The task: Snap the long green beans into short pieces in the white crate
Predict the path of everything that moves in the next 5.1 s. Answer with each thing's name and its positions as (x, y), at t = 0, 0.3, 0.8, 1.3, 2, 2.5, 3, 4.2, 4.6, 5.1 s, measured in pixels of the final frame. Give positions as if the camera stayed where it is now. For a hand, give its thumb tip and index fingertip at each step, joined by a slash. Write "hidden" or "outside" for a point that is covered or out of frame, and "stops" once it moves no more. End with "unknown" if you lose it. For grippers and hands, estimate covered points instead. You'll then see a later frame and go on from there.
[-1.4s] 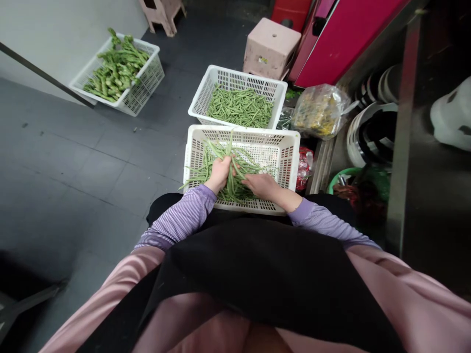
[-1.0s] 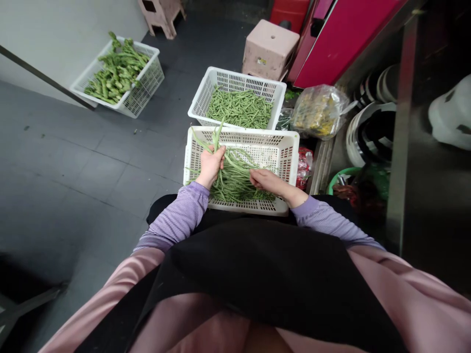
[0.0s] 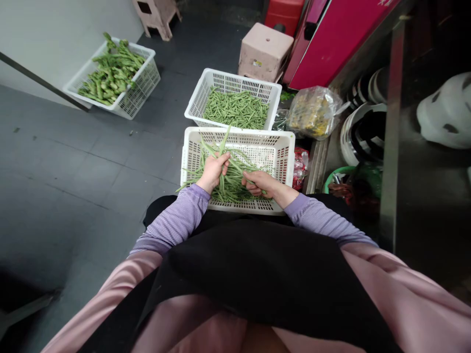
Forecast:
bunch of long green beans: (222, 162) (236, 169) (242, 172) (216, 161) (197, 148) (215, 150) (222, 155) (232, 165) (221, 157) (242, 172)
left hand: (231, 152)/(226, 160) (246, 168)/(239, 172) (243, 175)/(238, 176) (224, 144)/(222, 149) (210, 137)/(210, 144) (229, 144)/(227, 151) (239, 159)/(235, 162) (244, 162)/(238, 167) (238, 158)/(233, 160) (246, 174)/(245, 177)
right hand: (239, 172)/(244, 182) (258, 154)/(260, 165) (241, 172)/(248, 177) (234, 181)/(237, 186) (251, 169)/(257, 173) (242, 172)/(249, 180) (262, 150)/(265, 158) (240, 165)/(245, 175) (243, 159)/(249, 172) (237, 172)/(245, 178)

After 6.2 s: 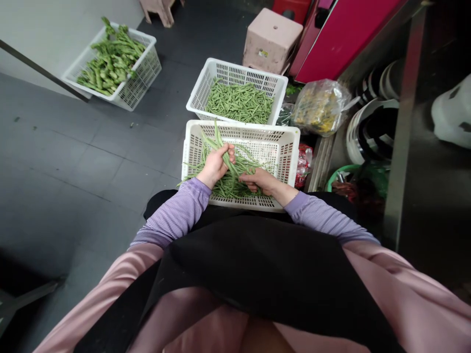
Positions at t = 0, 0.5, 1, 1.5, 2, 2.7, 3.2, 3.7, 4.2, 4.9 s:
bunch of long green beans: (224, 155) (215, 145) (238, 162) (222, 151) (239, 161) (223, 153) (208, 146) (209, 147) (209, 150) (233, 164)
left hand: (231, 139)/(231, 147) (222, 138)/(218, 146) (248, 155)/(239, 162) (236, 146)/(231, 152) (250, 165)/(247, 168) (232, 139)/(229, 153) (211, 130)/(216, 139) (214, 132)/(219, 140) (210, 131)/(214, 142) (231, 147)/(227, 157)
right hand: (237, 176)/(244, 179) (247, 170)/(247, 173) (244, 163)/(244, 173) (243, 169)/(245, 175) (244, 160)/(244, 172) (240, 174)/(248, 173) (233, 185)/(241, 185) (233, 183)/(242, 186) (249, 202)/(243, 202) (241, 170)/(244, 175)

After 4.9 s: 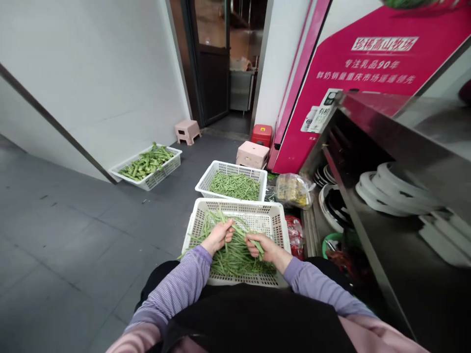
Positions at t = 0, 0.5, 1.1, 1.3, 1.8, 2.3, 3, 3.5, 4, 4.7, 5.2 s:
bunch of long green beans: (237, 230) (244, 252) (237, 256) (264, 280) (256, 278) (268, 247) hidden hidden hidden hidden hidden
single long green bean: hidden hidden hidden hidden hidden hidden (227, 244) (238, 263) (238, 264) (248, 263) hidden
left hand: (235, 217)/(232, 225) (254, 252)/(248, 254) (239, 242)/(234, 248) (265, 278)/(259, 277) (252, 262)/(246, 268) (232, 238)/(223, 246) (228, 225)/(229, 239) (231, 230)/(235, 241) (231, 229)/(230, 242) (245, 242)/(239, 253) (262, 291)/(257, 295)

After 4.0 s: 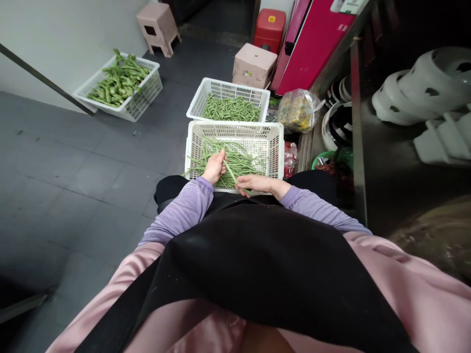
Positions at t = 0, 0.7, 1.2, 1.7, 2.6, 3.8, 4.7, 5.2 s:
bunch of long green beans: hidden hidden hidden hidden (231, 156) (237, 147) (221, 149) (217, 142)
left hand: (223, 145)/(223, 158) (237, 155)/(231, 165) (251, 190)/(247, 193) (242, 184)/(240, 187) (242, 185)/(245, 183) (238, 148)/(241, 155) (215, 130)/(218, 135) (227, 133)/(226, 144)
right hand: (234, 186)/(238, 188) (239, 168)/(242, 176) (249, 170)/(250, 178) unknown

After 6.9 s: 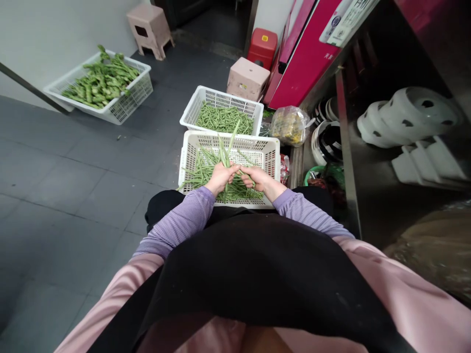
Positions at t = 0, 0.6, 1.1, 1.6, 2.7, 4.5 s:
bunch of long green beans: (226, 162) (219, 165) (216, 158) (224, 163) (219, 157) (214, 157)
left hand: (244, 164)/(235, 169) (221, 142)/(222, 149) (226, 159)/(224, 157) (236, 165)/(234, 163) (231, 155)/(228, 161) (220, 156)/(221, 159)
right hand: (236, 166)/(240, 172) (240, 176)/(243, 179) (250, 171)/(256, 175) (253, 167)/(259, 170) (246, 181)/(248, 183) (250, 108)/(247, 116)

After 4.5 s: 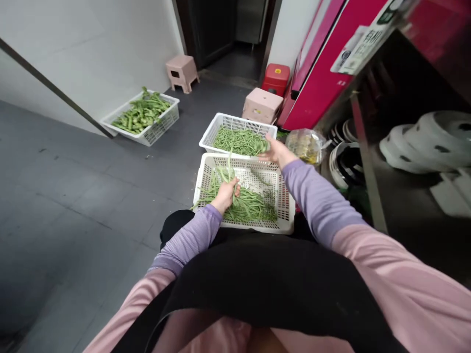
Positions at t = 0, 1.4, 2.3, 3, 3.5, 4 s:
bunch of long green beans: (230, 178) (239, 181) (262, 193) (254, 198) (236, 201) (229, 182)
left hand: (236, 177)/(237, 181) (249, 181)/(248, 183) unknown
right hand: (265, 134)/(262, 141) (245, 187)/(248, 192) (251, 198)/(259, 202) unknown

